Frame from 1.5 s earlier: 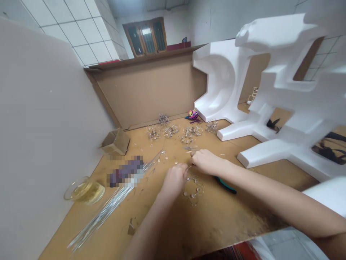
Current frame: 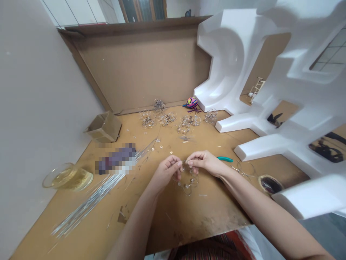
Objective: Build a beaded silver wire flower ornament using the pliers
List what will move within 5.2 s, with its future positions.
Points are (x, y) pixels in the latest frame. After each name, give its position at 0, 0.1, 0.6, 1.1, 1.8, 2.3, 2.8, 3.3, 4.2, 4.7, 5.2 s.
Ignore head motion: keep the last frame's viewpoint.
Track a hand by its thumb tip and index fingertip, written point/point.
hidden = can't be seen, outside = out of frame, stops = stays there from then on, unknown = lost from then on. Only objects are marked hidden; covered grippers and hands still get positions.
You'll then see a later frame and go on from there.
beaded silver wire flower ornament: (188, 178) (188, 178) (186, 179) (186, 180) (187, 179) (183, 179) stops
green-handled needle-nose pliers: (221, 160) (221, 160) (221, 160) (221, 160) (210, 163) (216, 158) (207, 158) (207, 159) (207, 159) (208, 160) (216, 159)
left hand: (183, 162)/(181, 166) (183, 163)/(181, 166) (183, 161)/(180, 165) (184, 162)/(183, 165) (190, 165)/(187, 169) (182, 161)/(180, 167) (180, 163)/(179, 168) (180, 163)/(179, 168) (180, 164)/(181, 169) (181, 163)/(181, 168) (186, 167)/(185, 169)
right hand: (188, 163)/(187, 165) (187, 164)/(187, 166) (187, 162)/(187, 166) (187, 170)/(188, 173) (214, 179)/(208, 162) (223, 164)/(220, 159) (217, 152)/(208, 152) (214, 153)/(207, 152) (214, 153)/(207, 153) (219, 154)/(210, 156) (236, 158)/(226, 160)

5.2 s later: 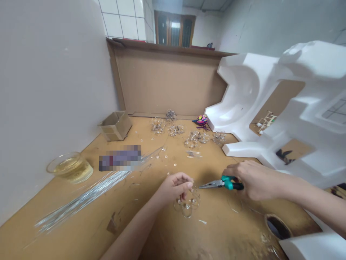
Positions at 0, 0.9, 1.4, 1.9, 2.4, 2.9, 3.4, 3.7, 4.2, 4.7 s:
green-handled needle-nose pliers: (226, 183) (217, 185) (213, 184) (213, 183) (218, 187) (220, 188) (224, 190) (233, 177) stops
left hand: (194, 184)/(191, 187) (189, 178)/(185, 188) (189, 178)/(186, 187) (190, 179)/(185, 187) (190, 181)/(184, 192) (186, 176)/(185, 186) (191, 185)/(187, 195) (190, 186)/(187, 195) (191, 189)/(191, 183) (187, 187)/(189, 187)
right hand: (248, 187)/(237, 187) (225, 179)/(215, 175) (221, 178)/(212, 174) (222, 178)/(212, 173) (236, 195)/(223, 189) (225, 194)/(220, 185) (211, 180)/(206, 181) (197, 183)/(195, 188) (200, 177)/(197, 179) (204, 177)/(201, 180)

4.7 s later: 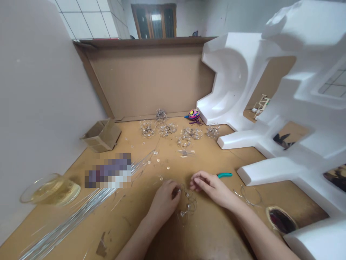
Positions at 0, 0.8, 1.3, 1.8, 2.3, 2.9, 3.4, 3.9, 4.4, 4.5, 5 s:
beaded silver wire flower ornament: (187, 202) (188, 209) (191, 212) (190, 211) (189, 208) (189, 210) (189, 212) (191, 213) (193, 208) (193, 209) (191, 205)
left hand: (180, 192)/(183, 192) (182, 195)/(187, 195) (184, 202)/(190, 198) (187, 200)/(187, 202) (185, 198)/(187, 199) (185, 197)/(189, 199) (185, 198)/(189, 199) (187, 199)/(188, 203) (189, 200)/(193, 191) (186, 194)/(192, 192) (182, 188)/(185, 184)
right hand: (195, 180)/(193, 183) (191, 196)/(188, 193) (194, 194)/(195, 200) (193, 193)/(194, 197) (196, 197)/(195, 190) (199, 202)/(198, 209) (194, 200)/(193, 205) (193, 198)/(198, 207) (194, 192)/(195, 196) stops

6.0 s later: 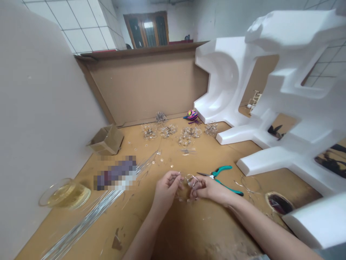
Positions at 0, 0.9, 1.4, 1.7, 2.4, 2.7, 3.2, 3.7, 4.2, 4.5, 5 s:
beaded silver wire flower ornament: (187, 188) (194, 190) (196, 193) (197, 194) (197, 193) (197, 196) (195, 201) (193, 205) (193, 213) (191, 211) (193, 210)
green-handled needle-nose pliers: (216, 178) (216, 178) (216, 178) (216, 178) (216, 178) (216, 178) (216, 178) (216, 178) (216, 178) (222, 169) (224, 187)
left hand: (182, 176)/(180, 177) (185, 180)/(188, 179) (187, 182)/(191, 181) (189, 184)/(194, 183) (190, 186)/(196, 188) (190, 184)/(192, 188) (192, 182)/(191, 187) (193, 185)/(192, 189) (192, 185)/(190, 191) (192, 187)/(190, 192) (196, 191)/(197, 197)
right hand: (194, 196)/(191, 188) (194, 184)/(193, 183) (194, 186)/(194, 185) (199, 186)/(194, 182) (199, 187)/(193, 183) (199, 187)/(194, 186) (198, 188)/(197, 190) (202, 185)/(198, 185) (230, 193)/(215, 170) (235, 178)/(223, 168) (245, 186)/(230, 182)

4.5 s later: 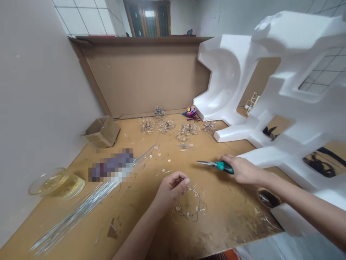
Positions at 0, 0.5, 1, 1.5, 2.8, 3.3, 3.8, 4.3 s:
beaded silver wire flower ornament: (189, 203) (190, 202) (191, 203) (194, 203) (191, 198) (192, 191) (193, 193) (197, 202)
green-handled needle-nose pliers: (219, 165) (221, 182) (221, 185) (225, 189) (225, 186) (227, 186) (230, 187) (208, 168)
left hand: (190, 180)/(188, 186) (194, 185)/(194, 191) (194, 188)/(196, 194) (195, 188)/(197, 194) (192, 179)/(190, 180) (187, 174)/(187, 184) (189, 180)/(188, 189) (196, 187)/(193, 192)
right hand: (230, 174)/(219, 165) (241, 182)/(227, 177) (245, 183)/(231, 183) (247, 191)/(238, 190) (246, 188)/(241, 190) unknown

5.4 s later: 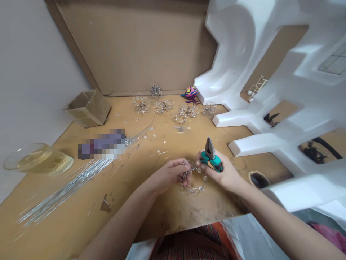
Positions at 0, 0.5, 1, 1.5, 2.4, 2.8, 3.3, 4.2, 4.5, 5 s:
beaded silver wire flower ornament: (192, 177) (189, 170) (186, 165) (188, 166) (189, 165) (186, 162) stops
green-handled needle-nose pliers: (211, 157) (213, 151) (219, 162) (217, 162) (220, 162) (217, 163) (213, 163) (217, 160) (215, 161) (215, 163)
left hand: (191, 167)/(190, 173) (186, 159)/(184, 166) (186, 157)/(183, 163) (185, 156)/(184, 165) (185, 156)/(184, 165) (184, 156)/(182, 163) (182, 154)/(182, 161) (185, 155)/(187, 161) (183, 155)/(185, 161) (182, 155)/(184, 163)
right hand: (202, 167)/(199, 161) (208, 163)/(208, 153) (226, 167)/(223, 159) (225, 167)/(223, 159) (225, 166)/(222, 154) (223, 167)/(221, 157) (220, 169)/(220, 159) (223, 166)/(223, 158) (221, 166)/(220, 156) (221, 166)/(220, 156)

